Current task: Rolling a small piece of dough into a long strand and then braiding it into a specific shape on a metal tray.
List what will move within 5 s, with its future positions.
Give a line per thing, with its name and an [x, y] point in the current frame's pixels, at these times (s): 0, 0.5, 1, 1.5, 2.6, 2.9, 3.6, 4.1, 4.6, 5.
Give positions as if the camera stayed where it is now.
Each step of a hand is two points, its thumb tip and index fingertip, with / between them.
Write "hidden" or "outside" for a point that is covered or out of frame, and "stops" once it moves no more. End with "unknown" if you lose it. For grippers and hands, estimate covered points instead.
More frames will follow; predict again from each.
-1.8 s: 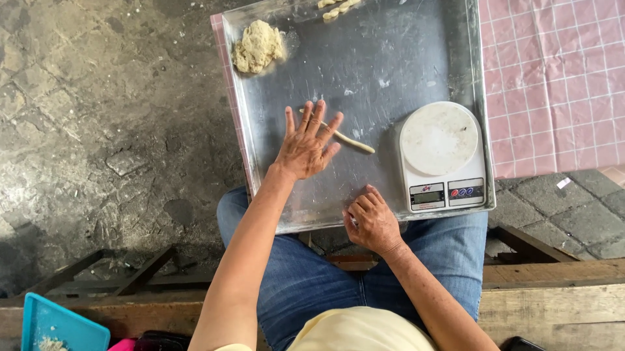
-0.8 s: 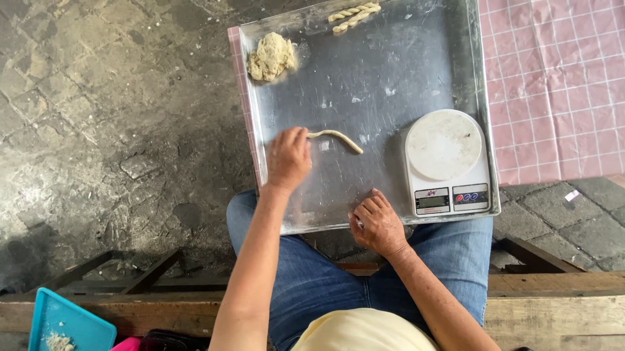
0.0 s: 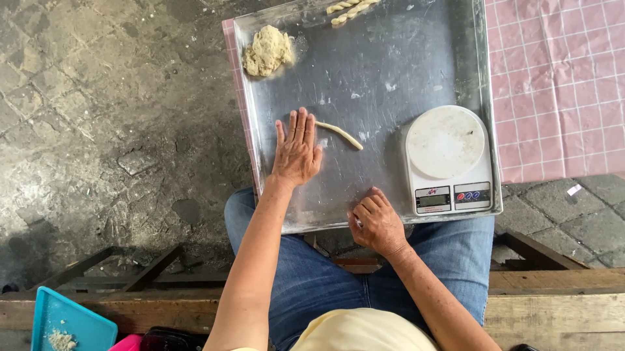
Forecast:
long pale dough strand: [325, 126] [333, 116] [332, 116] [320, 133] [329, 118] [331, 110] [323, 132] [326, 128] [332, 118] [333, 110]
left hand: [318, 148]/[311, 116] [326, 125]/[315, 91] [328, 132]/[316, 98] [319, 178]/[306, 146] [322, 135]/[314, 104] [328, 121]/[316, 89] [327, 184]/[323, 153] [352, 170]/[358, 141] [371, 158]/[370, 121] [388, 139]/[378, 101]

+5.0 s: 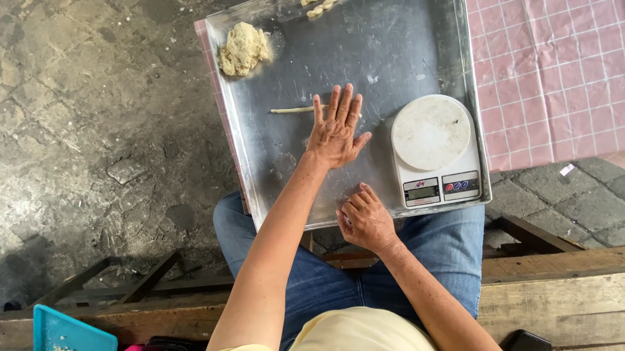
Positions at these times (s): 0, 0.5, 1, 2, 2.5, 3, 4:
long pale dough strand: [312, 108] [321, 93] [332, 70] [331, 69] [322, 111] [322, 125] [323, 146]
left hand: [371, 135]/[358, 96] [385, 97]/[379, 61] [399, 41]/[394, 6] [402, 46]/[394, 7] [381, 133]/[377, 97] [300, 133]/[306, 111] [318, 182]/[323, 149]
right hand: [339, 212]/[346, 213] [339, 208]/[346, 209] [340, 206]/[345, 206] [340, 207]/[345, 206] [339, 213]/[344, 209] [345, 175]/[345, 172] [330, 181]/[331, 150]

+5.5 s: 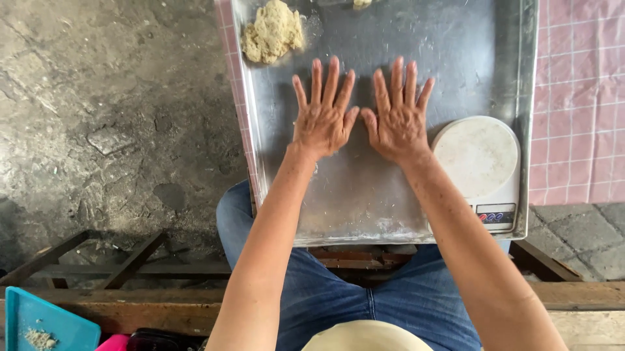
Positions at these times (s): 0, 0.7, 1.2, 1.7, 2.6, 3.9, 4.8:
long pale dough strand: hidden [349, 198] [352, 198] [391, 265] [410, 297] [398, 327] [395, 319]
left hand: [358, 109]/[352, 72] [334, 224]/[336, 208] [340, 193]/[342, 192] [383, 250]/[385, 250] [409, 284]/[419, 281] [379, 330]/[389, 341] [383, 304]/[380, 305]
right hand: [365, 109]/[380, 71] [369, 261]/[371, 234] [377, 295]/[376, 275] [429, 297]/[422, 270] [414, 276]/[400, 254] [383, 299]/[375, 295] [368, 303]/[375, 293]

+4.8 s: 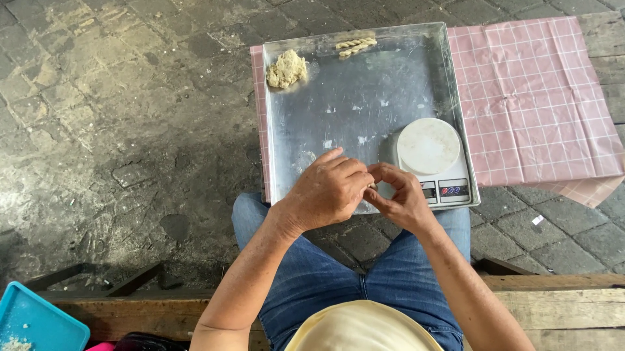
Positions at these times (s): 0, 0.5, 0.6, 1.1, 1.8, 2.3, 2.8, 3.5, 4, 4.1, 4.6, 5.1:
left hand: [365, 186]/[362, 186] [364, 178]/[366, 178] [363, 178]/[367, 178] [360, 178]/[368, 172] [362, 175]/[366, 171] [363, 179]/[368, 177] [365, 181]/[370, 179] [354, 172]/[359, 170] [356, 173]/[360, 171] [356, 173]/[360, 171] [356, 174]/[360, 172] [349, 172]/[354, 172]
right hand: [354, 189]/[360, 187] [369, 182]/[366, 191] [376, 176]/[368, 191] [377, 187]/[372, 171] [371, 208]/[361, 199] [367, 196]/[364, 191] [375, 197]/[362, 184] [381, 190]/[376, 174] [373, 198]/[371, 187] [372, 196]/[370, 185] [367, 192]/[368, 179] [377, 189]/[377, 178]

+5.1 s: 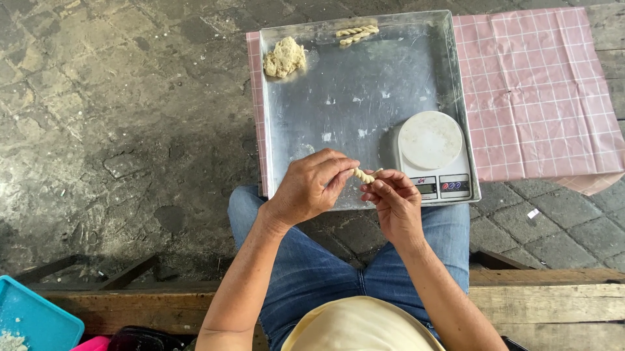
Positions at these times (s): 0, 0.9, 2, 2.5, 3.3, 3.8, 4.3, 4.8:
long pale dough strand: [364, 176] [358, 179] [358, 175] [357, 177] [352, 178] stops
left hand: [352, 169]/[357, 168] [349, 167]/[353, 166] [348, 169]/[352, 168] [345, 170]/[349, 170] [336, 169]/[339, 167] [336, 170]/[339, 166] [333, 170]/[335, 166] [323, 173]/[325, 168]
right hand: [378, 184]/[379, 172] [379, 189]/[368, 180] [369, 185]/[369, 179] [372, 184]/[372, 180] [364, 191]/[369, 180] [369, 189]/[369, 182] [375, 185]/[373, 181] [385, 183]/[384, 179]

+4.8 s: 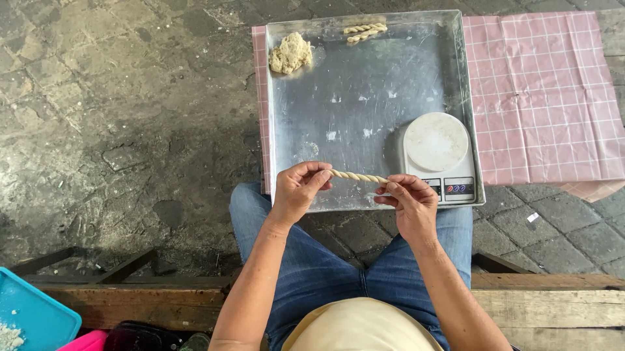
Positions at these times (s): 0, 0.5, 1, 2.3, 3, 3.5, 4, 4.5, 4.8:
long pale dough strand: [357, 176] [349, 172] [348, 178] [349, 176] [350, 177] [354, 167] [369, 81] [367, 33] [367, 34]
left hand: [329, 172]/[331, 167] [332, 172]/[332, 171] [329, 183]/[330, 174] [331, 182]/[332, 177] [336, 178]/[336, 178] [331, 167]/[332, 165] [349, 80]/[349, 82] [348, 35]/[347, 32] [347, 39]/[347, 33]
right hand: [392, 184]/[391, 180] [371, 173]/[367, 170] [369, 179]/[367, 176] [366, 180]/[365, 174] [365, 179]/[367, 178] [378, 171]/[379, 171] [391, 83]/[391, 83] [385, 33]/[386, 30] [389, 32]/[387, 26]

